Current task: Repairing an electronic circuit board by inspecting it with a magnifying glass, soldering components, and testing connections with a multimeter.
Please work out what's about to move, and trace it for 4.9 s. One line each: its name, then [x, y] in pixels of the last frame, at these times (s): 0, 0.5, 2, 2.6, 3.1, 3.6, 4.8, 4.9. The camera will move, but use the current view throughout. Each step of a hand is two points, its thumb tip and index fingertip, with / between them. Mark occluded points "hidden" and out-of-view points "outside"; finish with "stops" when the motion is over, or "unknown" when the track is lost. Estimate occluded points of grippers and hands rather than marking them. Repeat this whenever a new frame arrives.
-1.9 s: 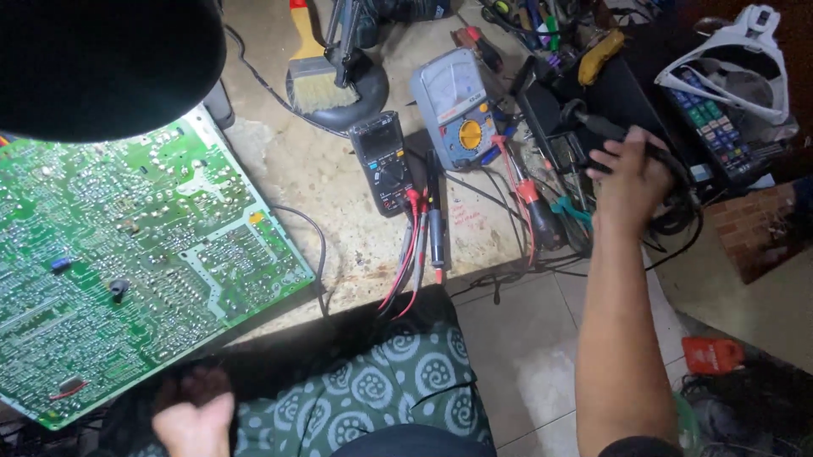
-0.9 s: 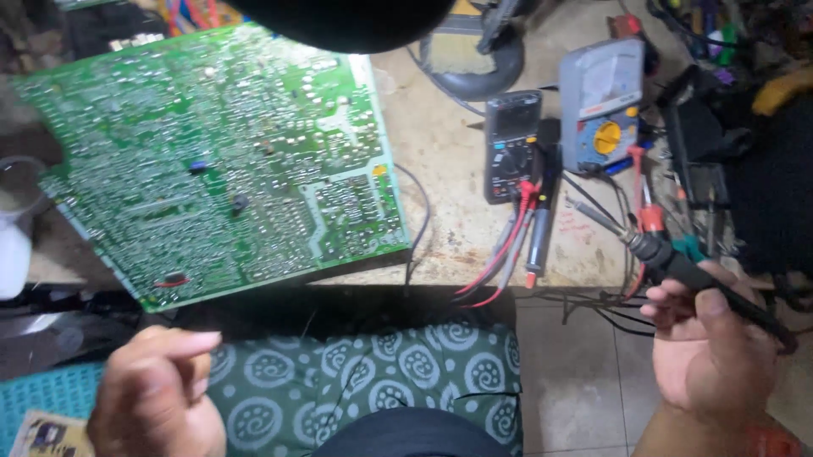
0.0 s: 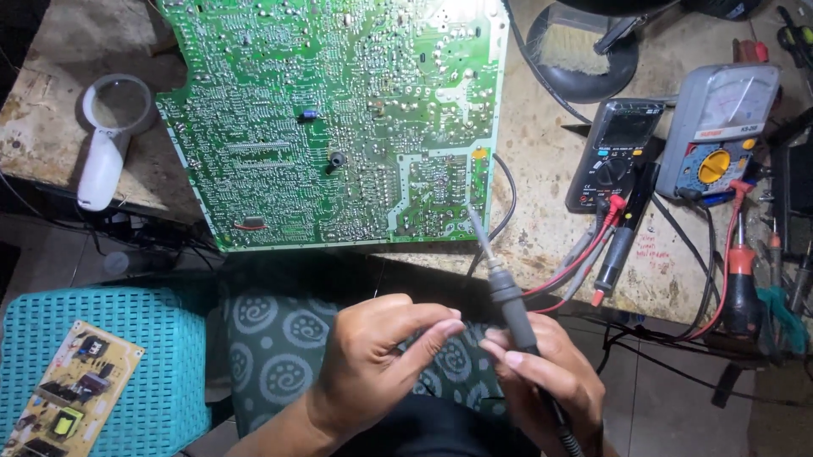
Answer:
grey and black soldering iron: [516, 317] [586, 285] [542, 261] stops
thin solder wire: [467, 322] [389, 214] [411, 195] stops
left hand: [453, 326]/[454, 318] [378, 225]/[375, 213] [395, 201]/[389, 190] [392, 200]/[386, 189] [396, 200]/[390, 190] stops
right hand: [495, 363]/[512, 362] [588, 332]/[610, 294] [564, 288]/[566, 263] [559, 286]/[560, 262] [556, 285]/[556, 260] [556, 283]/[558, 258] [561, 289]/[564, 263] [559, 288]/[563, 263]

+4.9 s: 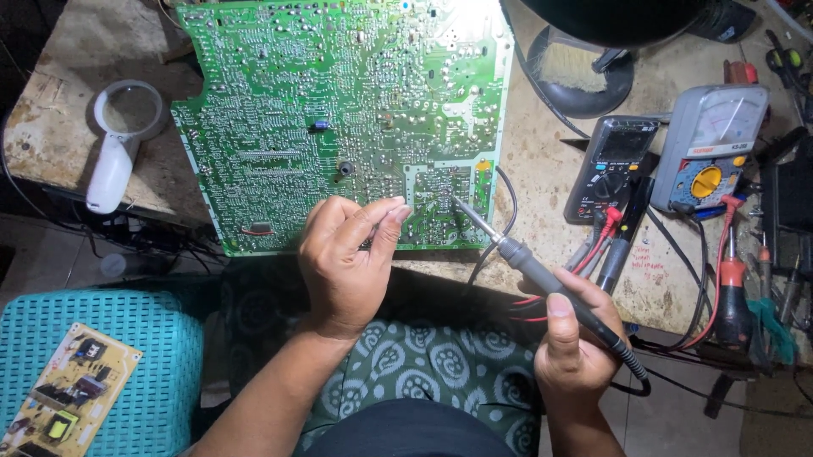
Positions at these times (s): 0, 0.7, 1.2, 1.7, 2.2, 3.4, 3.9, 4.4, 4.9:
thin solder wire: [417, 203] [423, 203] [422, 202] [420, 195] [427, 195] [434, 195] [423, 192] stops
left hand: [403, 208]/[397, 200] [408, 206]/[403, 200] [408, 205]/[402, 198] [405, 200]/[400, 190] [411, 200]/[407, 192] [419, 196]/[414, 193] [412, 195]/[406, 190] [409, 201]/[408, 198] [409, 200]/[410, 198]

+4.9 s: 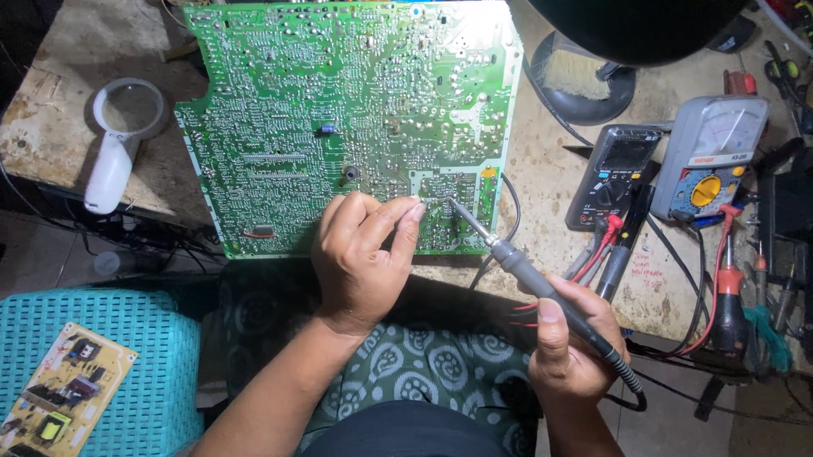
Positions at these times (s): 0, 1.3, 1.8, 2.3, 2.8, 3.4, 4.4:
grey and black soldering iron: [528, 277] [530, 276] [528, 276] [523, 276] [523, 276] [647, 294] [650, 280]
white magnifying glass: [119, 140] [119, 140] [119, 140] [119, 140] [119, 140] [119, 140] [404, 247]
left hand: [416, 205]/[417, 203] [422, 202]/[423, 201] [415, 204]/[420, 190] [410, 205]/[417, 188] [413, 203]/[424, 189] [253, 232]/[246, 211] [367, 259]/[360, 226]
right hand: [549, 304]/[557, 282] [549, 303]/[557, 281] [546, 304]/[556, 282] [542, 307]/[552, 284] [540, 307]/[550, 284] [669, 337]/[679, 308] [677, 306]/[668, 286]

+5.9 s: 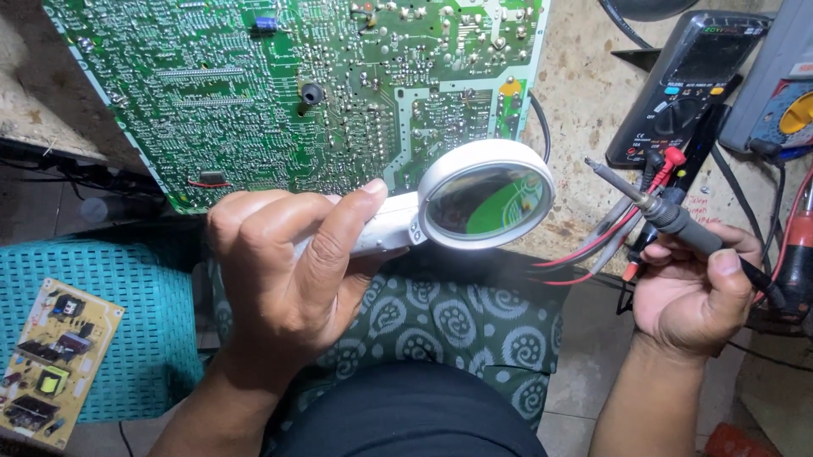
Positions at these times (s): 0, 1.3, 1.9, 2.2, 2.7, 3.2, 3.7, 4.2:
grey and black soldering iron: [686, 228] [683, 228] [681, 228] [681, 229] [678, 225] [684, 221] [685, 207] [662, 230]
white magnifying glass: [419, 216] [425, 215] [439, 200] [428, 199] [258, 191] outside outside outside
left hand: [383, 214]/[369, 184] [389, 223]/[373, 184] [372, 200]/[387, 164] [395, 206]/[376, 164] [229, 213]/[146, 180] [23, 125]/outside [136, 227]/[132, 222] [241, 286]/[265, 277]
right hand: [722, 259]/[713, 233] [717, 257]/[710, 230] [717, 257]/[707, 230] [719, 259]/[711, 233] [716, 259]/[707, 230] [714, 251]/[699, 222] [721, 239]/[706, 213] [699, 277]/[700, 235]

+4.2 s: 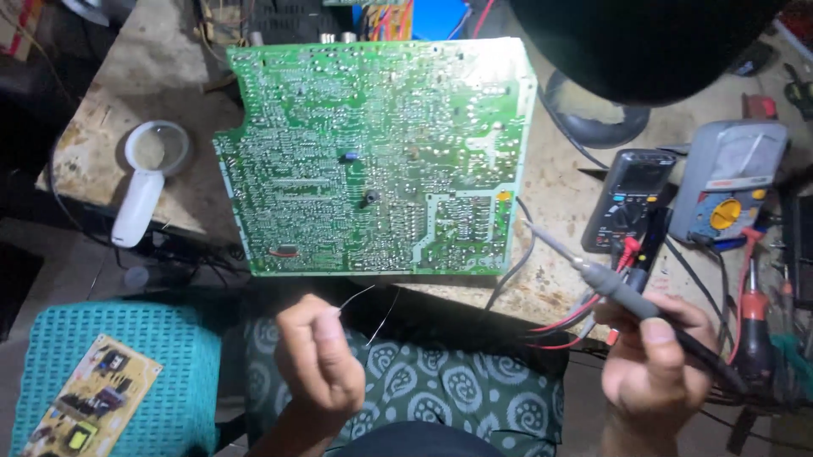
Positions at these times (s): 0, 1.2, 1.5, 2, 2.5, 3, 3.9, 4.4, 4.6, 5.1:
grey and black soldering iron: [622, 294] [581, 270] [574, 269] [574, 270] [576, 270] [578, 270] outside outside outside outside
thin solder wire: [357, 296] [468, 206] [468, 206] [467, 206] [468, 205] [473, 206] hidden hidden hidden hidden
left hand: [319, 320]/[332, 317] [457, 208]/[450, 211] stops
right hand: [652, 330]/[651, 299] [590, 294]/[591, 275] [589, 295]/[592, 275] [586, 295]/[588, 274] [591, 297]/[596, 276] [588, 298]/[590, 278] outside outside outside [551, 214]/[535, 175]

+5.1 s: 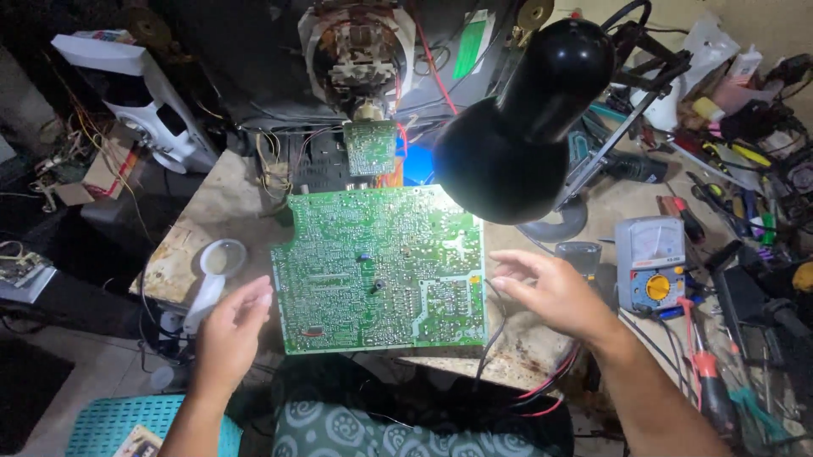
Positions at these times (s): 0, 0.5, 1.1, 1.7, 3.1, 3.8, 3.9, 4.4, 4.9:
large green and yellow circuit board: [379, 269] [382, 294] [383, 351] [358, 307] [363, 261] [366, 266] [362, 265] [365, 273] [362, 285]
left hand: [266, 298]/[270, 280] [275, 325]/[271, 309] [232, 358]/[215, 337] [215, 317]/[211, 298] [270, 292]/[261, 282] [280, 297]/[268, 252] [278, 296]/[270, 246] [291, 356]/[282, 315] [304, 375]/[301, 350]
right hand: [498, 283]/[488, 259] [488, 310]/[492, 300] [517, 353]/[523, 339] [497, 327]/[479, 293] [455, 233]/[455, 219] [483, 235]/[482, 228] [482, 232]/[482, 224] [477, 234]/[477, 227] [500, 251]/[492, 258]

